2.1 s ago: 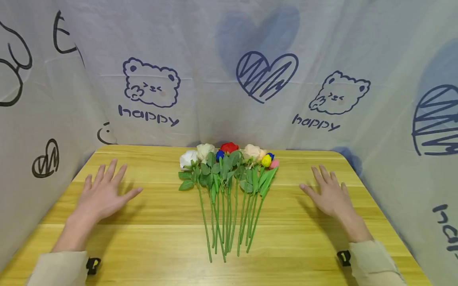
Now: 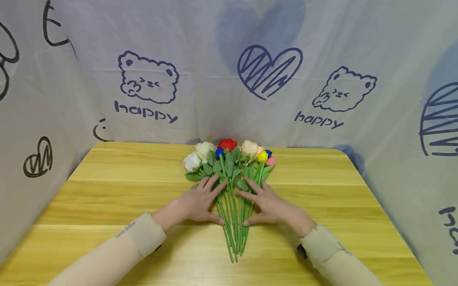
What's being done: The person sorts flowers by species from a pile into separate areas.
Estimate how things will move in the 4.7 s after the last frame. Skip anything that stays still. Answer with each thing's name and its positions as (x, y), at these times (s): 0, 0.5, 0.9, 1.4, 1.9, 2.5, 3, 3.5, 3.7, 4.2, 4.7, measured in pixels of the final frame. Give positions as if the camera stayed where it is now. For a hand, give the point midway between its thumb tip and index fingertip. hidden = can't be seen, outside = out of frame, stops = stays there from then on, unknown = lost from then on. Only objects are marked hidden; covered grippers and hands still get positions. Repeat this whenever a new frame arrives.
bunch of artificial flowers: (231, 186) (239, 185) (257, 185) (289, 188) (319, 191) (332, 191) stops
yellow tulip: (253, 192) (258, 192) (277, 193) (311, 195) (340, 198) (353, 198) stops
pale pink rose: (243, 188) (250, 190) (269, 191) (302, 194) (332, 196) (345, 196) stops
red rose: (230, 186) (238, 185) (256, 186) (289, 188) (319, 191) (331, 191) stops
left hand: (225, 198) (236, 199) (253, 199) (286, 201) (315, 205) (331, 205) unknown
right hand: (237, 204) (246, 208) (261, 208) (294, 210) (324, 213) (338, 212) (335, 198) (348, 191) (347, 199) (345, 207) (345, 206)

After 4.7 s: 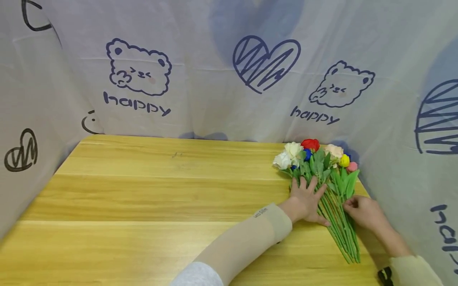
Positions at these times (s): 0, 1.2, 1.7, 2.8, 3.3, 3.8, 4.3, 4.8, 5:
yellow tulip: (346, 196) (348, 175) (296, 151) (243, 139) (242, 141) (242, 142) (226, 137) (183, 142) (160, 145)
left hand: (323, 201) (312, 186) (272, 172) (233, 165) (233, 165) (232, 164) (215, 164) (177, 168) (155, 169)
right hand: (338, 202) (340, 181) (290, 160) (237, 150) (237, 150) (236, 149) (248, 154) (287, 167) (305, 175)

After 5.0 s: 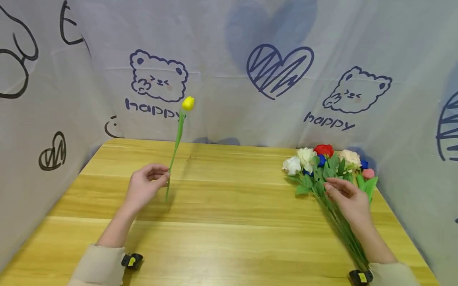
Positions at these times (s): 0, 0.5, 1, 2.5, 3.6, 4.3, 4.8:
yellow tulip: (176, 148) (124, 157) (103, 170) (107, 176) stops
pale pink rose: (354, 199) (354, 199) (354, 199) (355, 199) (330, 172) (274, 161) (260, 159)
left hand: (171, 171) (123, 174) (101, 182) (106, 186) (156, 149) (233, 160) (244, 176)
right hand: (318, 180) (344, 197) (343, 206) (347, 198) (321, 169) (269, 157) (254, 159)

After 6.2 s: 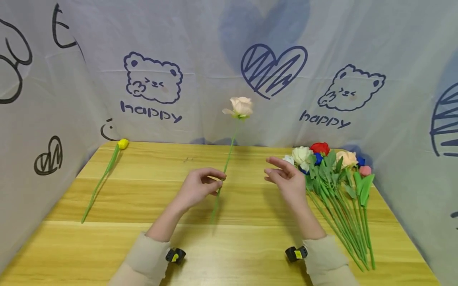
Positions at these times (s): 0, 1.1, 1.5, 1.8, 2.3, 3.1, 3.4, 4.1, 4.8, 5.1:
pale pink rose: (228, 162) (188, 189) stops
pale green rose: hidden hidden hidden hidden hidden (339, 180) (311, 166) (254, 158) (248, 160) (249, 159)
left hand: (223, 179) (188, 197) (189, 196) (189, 197) (189, 197) (193, 175) (210, 168) (240, 179) (242, 183) (242, 183)
right hand: (265, 163) (335, 191) (336, 195) (336, 196) (338, 194) (328, 175) (302, 166) (250, 159) (244, 161) (244, 160)

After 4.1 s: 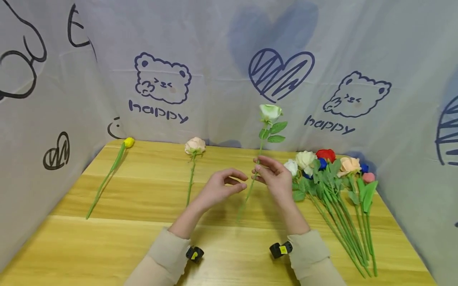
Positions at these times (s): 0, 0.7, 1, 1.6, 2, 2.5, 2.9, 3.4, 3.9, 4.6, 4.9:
pale green rose: (258, 160) (253, 162) (253, 161) (245, 155) (217, 158) (197, 171) (198, 181) stops
red rose: (340, 198) (340, 198) (340, 198) (340, 198) (340, 198) (340, 198) (340, 198) (340, 198) (342, 200) (345, 195) (345, 185)
left hand: (245, 180) (246, 185) (246, 184) (238, 180) (216, 182) (197, 185) (197, 191) (196, 193) (196, 193) (196, 194) (199, 186)
right hand: (255, 161) (248, 163) (249, 162) (258, 159) (283, 169) (327, 190) (346, 198) (337, 203) (335, 204) (339, 197) (335, 187)

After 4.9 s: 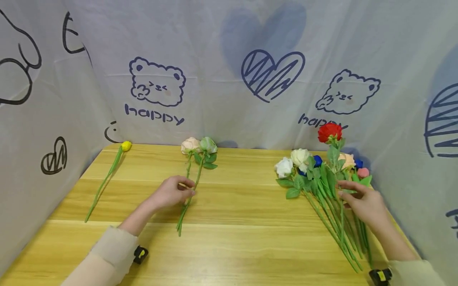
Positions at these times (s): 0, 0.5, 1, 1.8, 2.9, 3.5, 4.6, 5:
red rose: (338, 181) (310, 162) (268, 156) (249, 158) (238, 161) (202, 165) (189, 176) (191, 178)
left hand: (196, 186) (219, 170) (242, 174) (241, 185) (231, 187) (198, 187) (186, 197) (187, 199)
right hand: (329, 184) (302, 169) (263, 162) (244, 164) (249, 167) (298, 179) (333, 204) (331, 206)

